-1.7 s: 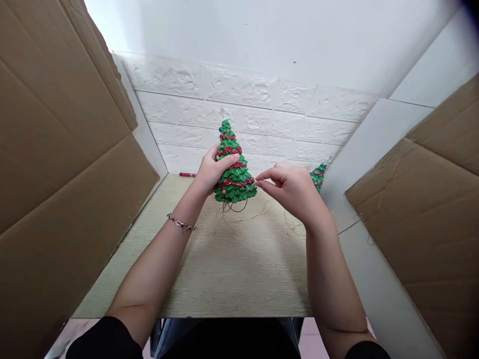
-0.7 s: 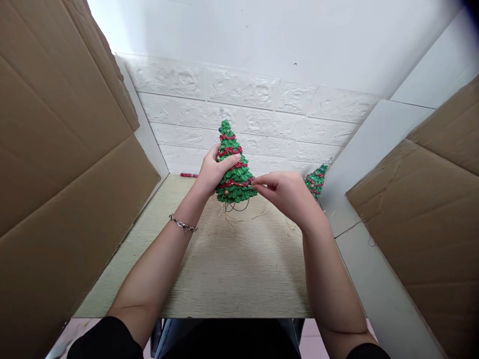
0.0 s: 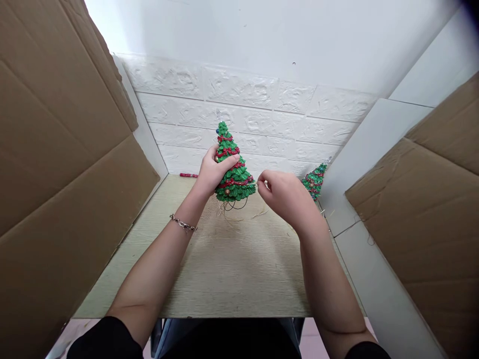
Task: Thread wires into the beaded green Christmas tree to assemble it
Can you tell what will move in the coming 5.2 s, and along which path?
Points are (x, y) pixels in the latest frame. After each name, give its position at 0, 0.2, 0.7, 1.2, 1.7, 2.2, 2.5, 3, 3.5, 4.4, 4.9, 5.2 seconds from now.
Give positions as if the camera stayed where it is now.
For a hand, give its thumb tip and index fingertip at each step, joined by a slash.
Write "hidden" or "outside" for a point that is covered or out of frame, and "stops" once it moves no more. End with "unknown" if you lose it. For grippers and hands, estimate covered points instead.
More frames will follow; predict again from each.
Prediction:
beaded green Christmas tree: (231, 170) (231, 168) (228, 167) (229, 168) (232, 169) (233, 169) (234, 170) (228, 166) (223, 164) (220, 161) (219, 160) (224, 161)
thin yellow wire: (259, 182) (256, 183) (263, 185) (263, 181) (263, 184) (265, 184) (253, 181) (255, 166) (243, 169) (238, 197) (254, 183) (243, 184)
left hand: (241, 156)/(232, 151) (243, 158)/(233, 149) (234, 152)/(227, 150) (236, 153)/(228, 152) (239, 154)/(231, 152) (240, 155)/(233, 152) (243, 156)/(236, 152) (234, 150)/(226, 148) (229, 147)/(220, 149) (220, 141)/(214, 145) (214, 137)/(214, 146) (215, 137)/(217, 146)
right hand: (263, 182)/(263, 190) (258, 184)/(259, 193) (273, 195)/(261, 179) (268, 180)/(264, 186) (267, 188)/(261, 182) (272, 183)/(267, 190) (255, 182)/(251, 183) (260, 164)/(256, 164) (243, 171)/(236, 171) (238, 177)/(233, 163) (264, 172)/(259, 171) (243, 182)/(240, 183)

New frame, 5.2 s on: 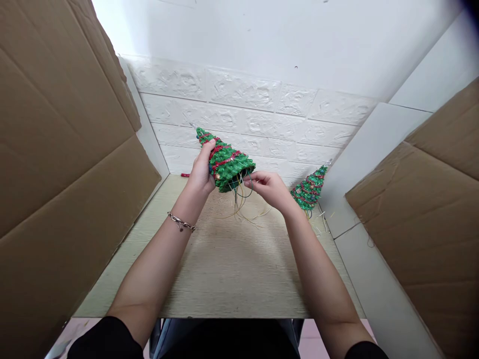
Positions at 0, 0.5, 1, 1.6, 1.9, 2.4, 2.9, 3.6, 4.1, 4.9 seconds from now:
thin yellow wire: (244, 184) (240, 190) (239, 194) (240, 199) (239, 198) (240, 197) (244, 198) (248, 193) (241, 194) (235, 195)
right hand: (244, 183)/(241, 183) (237, 184)/(241, 190) (242, 182)/(233, 196) (235, 195)/(237, 199) (239, 195)/(238, 196) (241, 190)/(240, 193) (242, 192)/(244, 196) (246, 189)/(254, 197) (242, 193)/(241, 191) (228, 194)/(238, 198)

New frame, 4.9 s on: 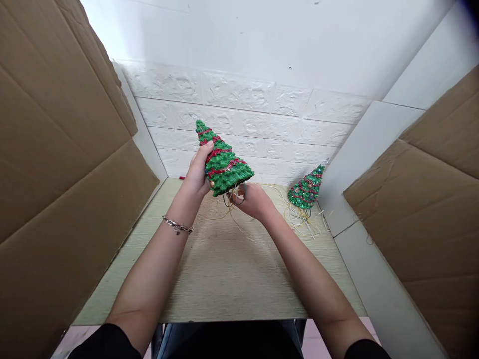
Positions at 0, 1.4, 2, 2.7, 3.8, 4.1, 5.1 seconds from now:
beaded green Christmas tree: (221, 162) (218, 162) (220, 165) (230, 176) (241, 201) (241, 200) (234, 180)
thin yellow wire: (234, 196) (251, 181) (278, 165) (272, 169) (269, 166) (289, 162) (248, 178)
left hand: (214, 140)/(219, 146) (210, 140)/(216, 147) (212, 144)/(217, 150) (224, 150)/(235, 158) (244, 176)/(255, 186) (247, 181)/(255, 188) (245, 184)/(242, 164)
right hand: (227, 196)/(237, 199) (255, 173)/(258, 184) (302, 145)/(303, 160) (285, 154)/(283, 156) (276, 156)/(275, 160) (305, 153)/(301, 153) (251, 178)/(249, 183)

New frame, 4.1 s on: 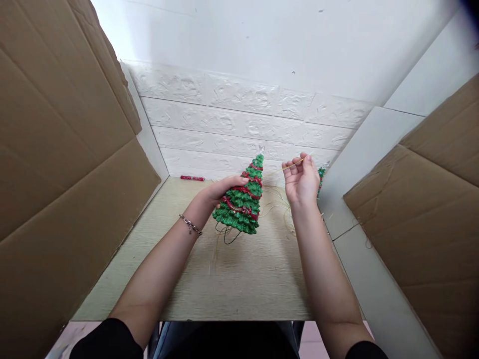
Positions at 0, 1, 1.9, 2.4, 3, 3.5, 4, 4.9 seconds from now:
beaded green Christmas tree: (242, 200) (236, 181) stops
thin yellow wire: (290, 165) (250, 179) (251, 180) (252, 178) (255, 178) (250, 178) (253, 176) (256, 179)
left hand: (249, 181)/(257, 189) (247, 185)/(245, 165) (252, 189)/(251, 165) (249, 185)/(248, 166) stops
right hand: (307, 156)/(303, 156) (253, 179)/(251, 184) (253, 179)/(254, 183) (252, 176)/(254, 181) (252, 177)/(253, 182) (250, 180)/(250, 183) (257, 178)/(245, 177) (257, 181)/(253, 175)

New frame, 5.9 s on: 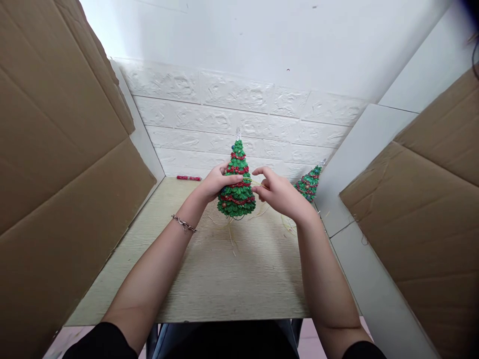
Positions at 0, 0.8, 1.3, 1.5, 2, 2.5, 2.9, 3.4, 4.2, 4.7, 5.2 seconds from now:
right hand: (254, 188)/(250, 178) (257, 189)/(250, 180) (253, 181)/(250, 179) (262, 176)/(261, 175) (255, 174)/(254, 174) (250, 177)/(251, 179) (251, 176)/(251, 181) (251, 173)/(255, 177) (255, 171)/(259, 170) (259, 165)/(262, 170) (250, 176)/(248, 180)

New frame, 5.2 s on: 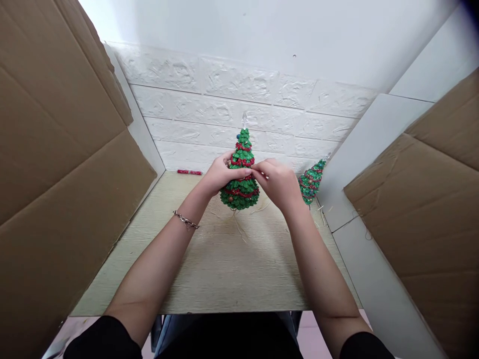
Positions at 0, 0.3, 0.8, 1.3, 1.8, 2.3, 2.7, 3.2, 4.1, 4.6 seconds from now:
beaded green Christmas tree: (241, 176) (237, 170) (233, 169) (234, 181) (237, 190) (237, 197) (237, 198) (237, 199) (236, 206) (228, 172)
thin yellow wire: hidden hidden (256, 202) (256, 190) (246, 173) (247, 181) (247, 183) (244, 189) (287, 160) (276, 155)
left hand: (253, 173)/(248, 158) (248, 166)/(243, 157) (244, 163)/(237, 157) (246, 173)/(242, 168) (239, 179)/(252, 176) (239, 186)/(253, 179) (242, 188)/(253, 182) (244, 190)/(251, 185) (242, 198)/(252, 191) (232, 168)/(231, 157)
right hand: (252, 170)/(251, 174) (253, 168)/(247, 161) (260, 212)/(256, 209) (260, 196)/(258, 200) (255, 172)/(251, 172) (262, 172)/(237, 164) (245, 181)/(237, 162) (237, 183)/(238, 166) (309, 143)/(310, 135) (277, 153)/(273, 156)

